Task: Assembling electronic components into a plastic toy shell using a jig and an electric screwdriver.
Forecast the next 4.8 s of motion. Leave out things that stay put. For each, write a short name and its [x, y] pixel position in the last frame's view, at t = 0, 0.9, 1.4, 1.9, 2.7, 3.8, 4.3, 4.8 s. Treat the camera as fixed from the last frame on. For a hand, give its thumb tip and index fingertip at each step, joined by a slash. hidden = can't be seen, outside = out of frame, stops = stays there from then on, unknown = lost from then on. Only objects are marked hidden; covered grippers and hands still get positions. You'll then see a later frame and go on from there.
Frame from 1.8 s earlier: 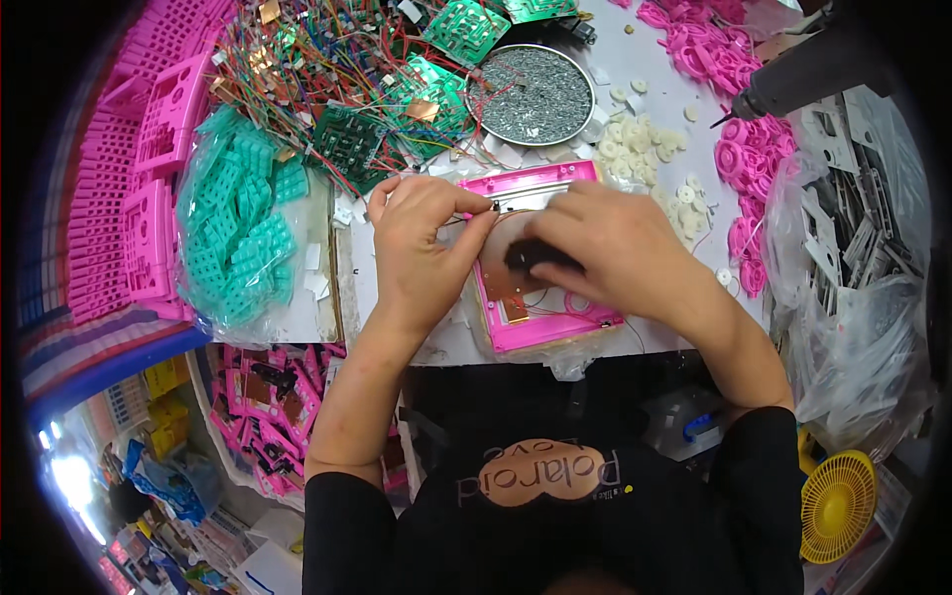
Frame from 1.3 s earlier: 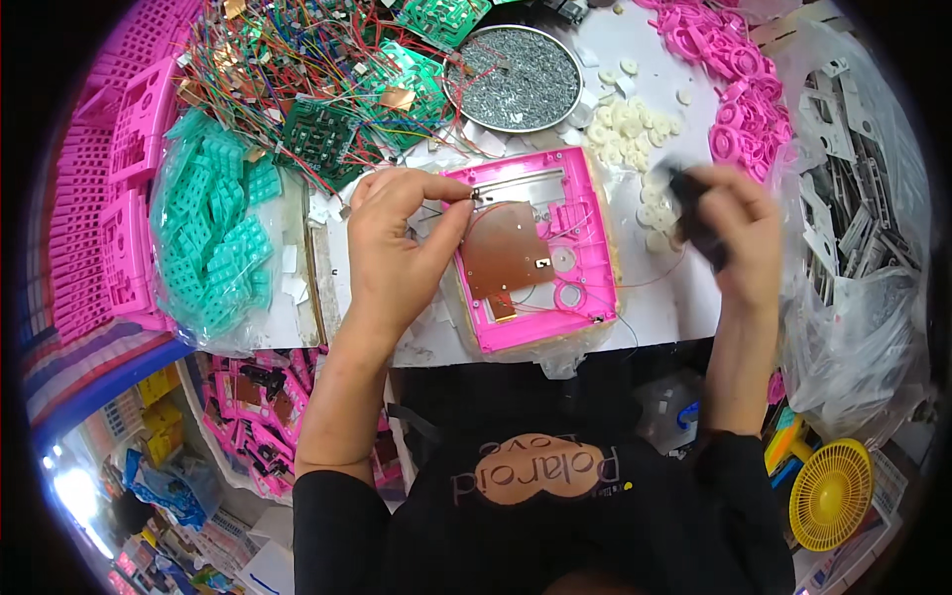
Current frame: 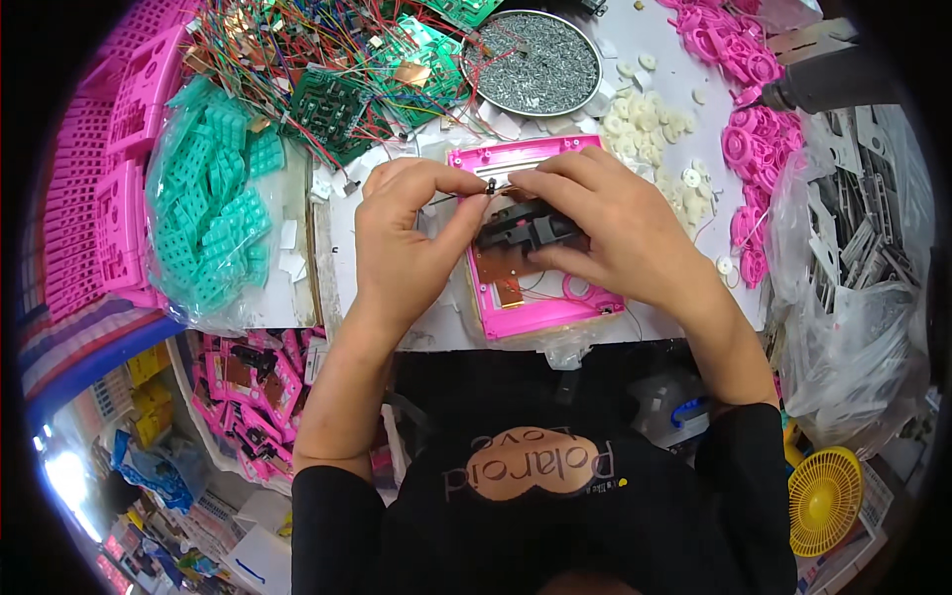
black plastic slot module: [530, 226] [539, 220] [530, 196] [533, 199] [517, 210] [531, 194] stops
electric screwdriver: [833, 80] [833, 80] [833, 80] [833, 80] [833, 80] [833, 80] [813, 104] [779, 139]
left hand: [476, 203]/[472, 191] [471, 211]/[475, 197] [486, 207]/[480, 197] [501, 207]/[497, 197] [490, 187]/[497, 176] [520, 68]/[504, 65] [557, 66]/[531, 60] [533, 193]/[533, 182]
right hand: [549, 257]/[522, 182] [574, 247]/[561, 192] [557, 212]/[547, 155] [544, 213]/[537, 166] [548, 207]/[536, 175] [583, 213]/[566, 131] unknown

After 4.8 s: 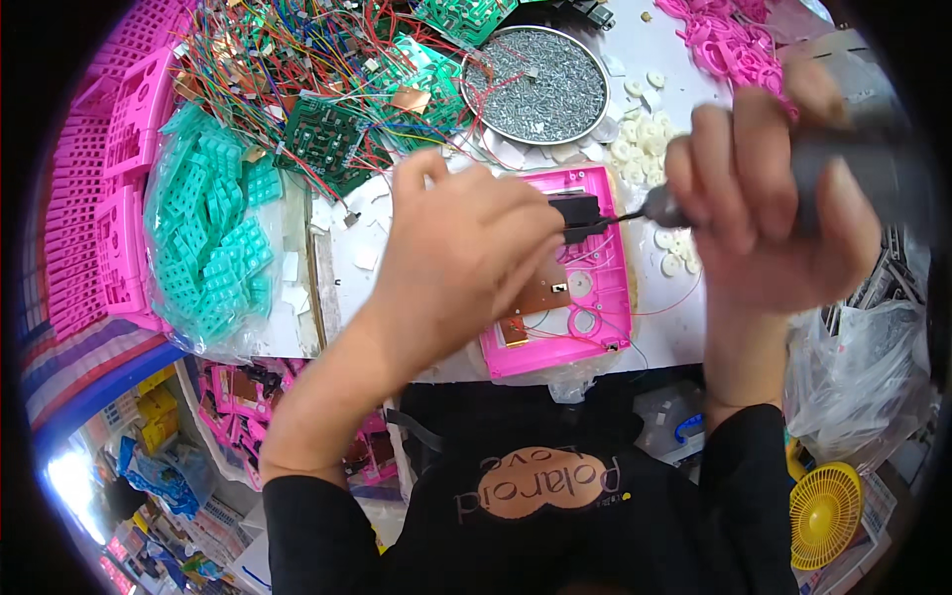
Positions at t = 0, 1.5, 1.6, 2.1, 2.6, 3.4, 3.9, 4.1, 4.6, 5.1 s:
black plastic slot module: [574, 217] [540, 236] [540, 236] [525, 241] [527, 245] [538, 228] [540, 226] [538, 227] [526, 230] [516, 229]
electric screwdriver: [803, 186] hidden hidden [839, 162] stops
left hand: [541, 230]/[542, 219] [503, 224]/[501, 204] [500, 217]/[497, 204] [509, 213]/[503, 201] [517, 211]/[500, 200] [516, 246]/[509, 194] [508, 249]/[510, 194] [493, 198]/[501, 173] [490, 192]/[496, 180] [504, 192]/[501, 181]
right hand: [863, 220]/[799, 53] [566, 257]/[558, 208] [567, 256]/[558, 209] [561, 268]/[541, 223] [560, 267]/[536, 217] [562, 252]/[552, 179] [569, 252]/[557, 186] [569, 252]/[556, 188] [566, 249]/[539, 197] [564, 249]/[537, 196]

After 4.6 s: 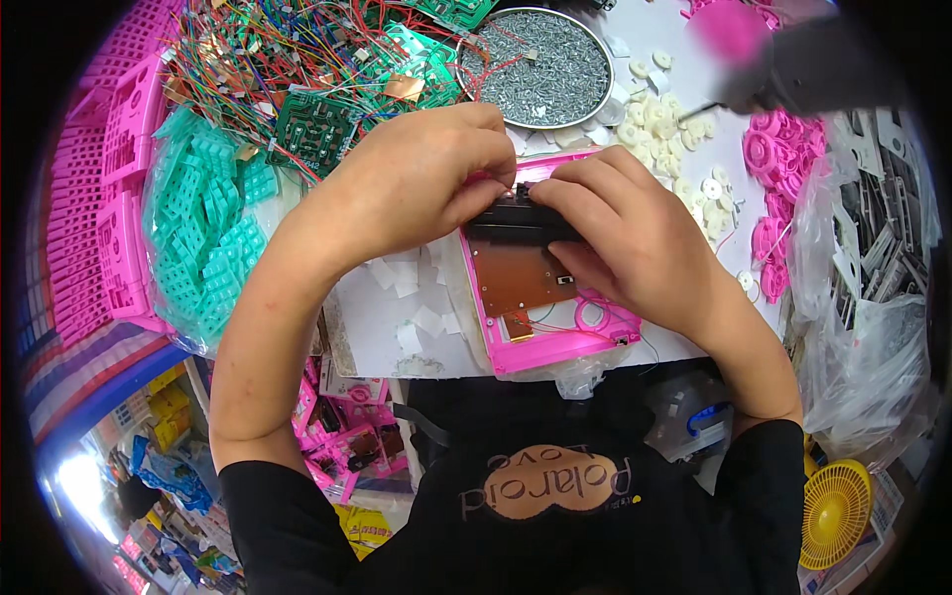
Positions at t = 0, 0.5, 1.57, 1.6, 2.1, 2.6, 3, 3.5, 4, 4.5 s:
black plastic slot module: [528, 220] [521, 218] [519, 219] [519, 219] [526, 219] [546, 215] [552, 209] [549, 215] [550, 215] [562, 210]
electric screwdriver: [826, 67] [826, 67] [826, 67] [826, 67] [826, 67] [840, 74] [847, 78] [790, 159] [766, 168] hidden
left hand: [490, 182]/[495, 169] [505, 181]/[501, 169] [514, 176]/[498, 173] [513, 178]/[498, 175] [511, 177]/[498, 156] [504, 247]/[506, 197] [503, 243]/[507, 195] [509, 250]/[512, 198] [513, 251]/[514, 202] [510, 241]/[510, 188]
right hand: [571, 240]/[540, 186] [569, 240]/[538, 185] [568, 244]/[534, 186] [569, 244]/[534, 186] [570, 242]/[526, 182] [582, 244]/[558, 166] unknown

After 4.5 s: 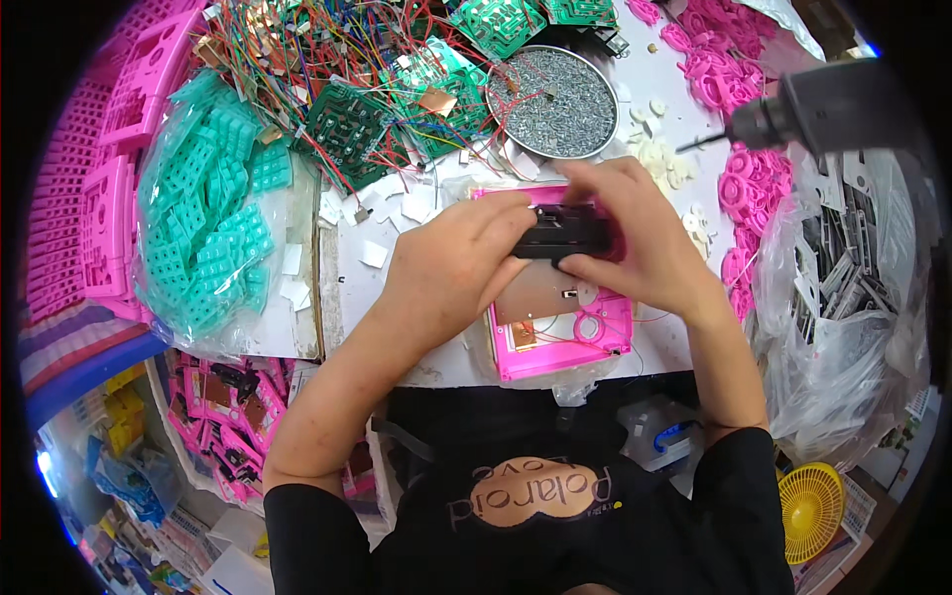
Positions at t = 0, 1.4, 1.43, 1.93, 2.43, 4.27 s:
pink toy shell with circuit board: [553, 283] [553, 283] [553, 283] [553, 283] [553, 283] [267, 482]
black plastic slot module: [559, 234] [539, 204] [538, 203] [532, 204] hidden hidden
electric screwdriver: [840, 109] [840, 109] [840, 109] [766, 96] [817, 220] [815, 33]
left hand: [517, 256]/[527, 207] [519, 262]/[514, 195] [517, 264]/[515, 203] [557, 108]/[550, 105] [596, 211]/[600, 203] [245, 469]/[239, 427]
right hand: [573, 267]/[559, 165] [695, 180]/[700, 118] [727, 177]/[731, 110] [724, 46]/outside [839, 227]/[826, 148] [718, 81]/[721, 69]

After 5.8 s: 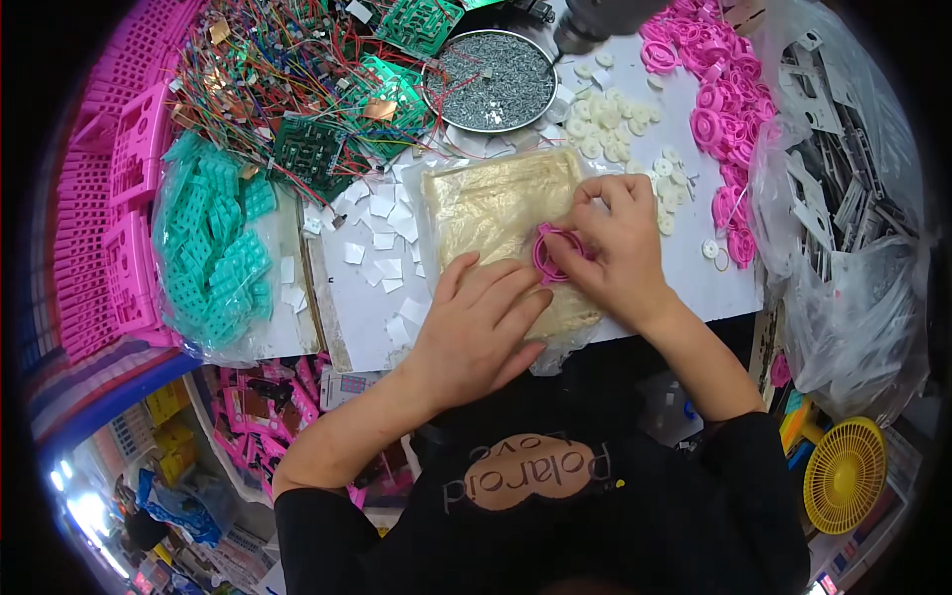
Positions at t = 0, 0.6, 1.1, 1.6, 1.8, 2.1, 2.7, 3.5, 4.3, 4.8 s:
empty pink toy shell: [135, 277] [135, 277] [135, 277] [121, 270] [165, 115] [431, 184] [464, 233] [462, 257] [443, 257] [505, 247]
silver printed faceplate: hidden hidden hidden hidden hidden hidden [838, 205] [838, 205] [796, 193] [636, 282]
pink plastic ring knob: hidden hidden hidden hidden hidden hidden [661, 56] [680, 86] stops
left hand: [526, 347]/[550, 297] [538, 356]/[547, 298] [263, 224]/[252, 195] [155, 166]/[141, 177] [218, 186]/[185, 189] [451, 340]/[401, 293] [398, 244]/[389, 196] [394, 270]/[393, 221] [387, 270]/[383, 221] [406, 220]/[456, 186]

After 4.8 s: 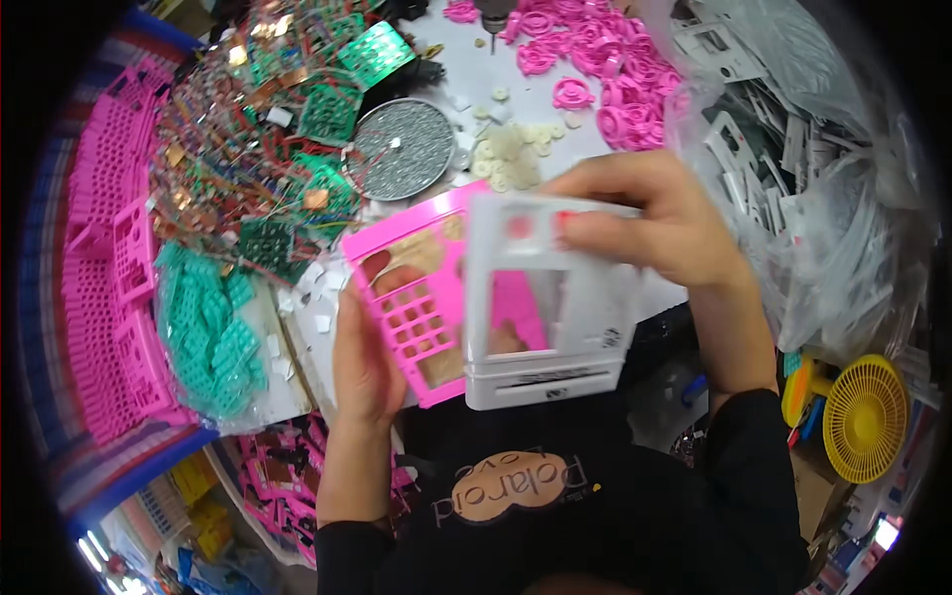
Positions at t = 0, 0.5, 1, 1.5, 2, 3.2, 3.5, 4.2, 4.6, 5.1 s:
empty pink toy shell: [434, 295] [434, 301] [449, 301] [446, 310] [438, 309] [389, 304] [382, 294] [399, 286] [410, 295] [414, 248]
silver printed faceplate: [550, 297] [430, 297] [433, 331] [422, 342] [427, 341] [389, 330] [382, 322] [394, 315] [420, 322] [417, 263]
left hand: [340, 292]/[381, 253] [393, 315]/[322, 248] [390, 358]/[337, 266] [386, 368]/[334, 282] [389, 372]/[333, 285] [283, 300]/[286, 262] [278, 300]/[278, 263] [286, 300]/[301, 263] [307, 306]/[334, 272] [319, 305]/[363, 292]
right hand: [570, 217]/[549, 192] [465, 241]/[448, 212] [472, 230]/[430, 242] [454, 248]/[418, 266] [433, 293]/[417, 272] [490, 403]/[451, 313] [493, 389]/[454, 300] [467, 352]/[450, 298] [477, 296]/[457, 281] [485, 260]/[467, 220]

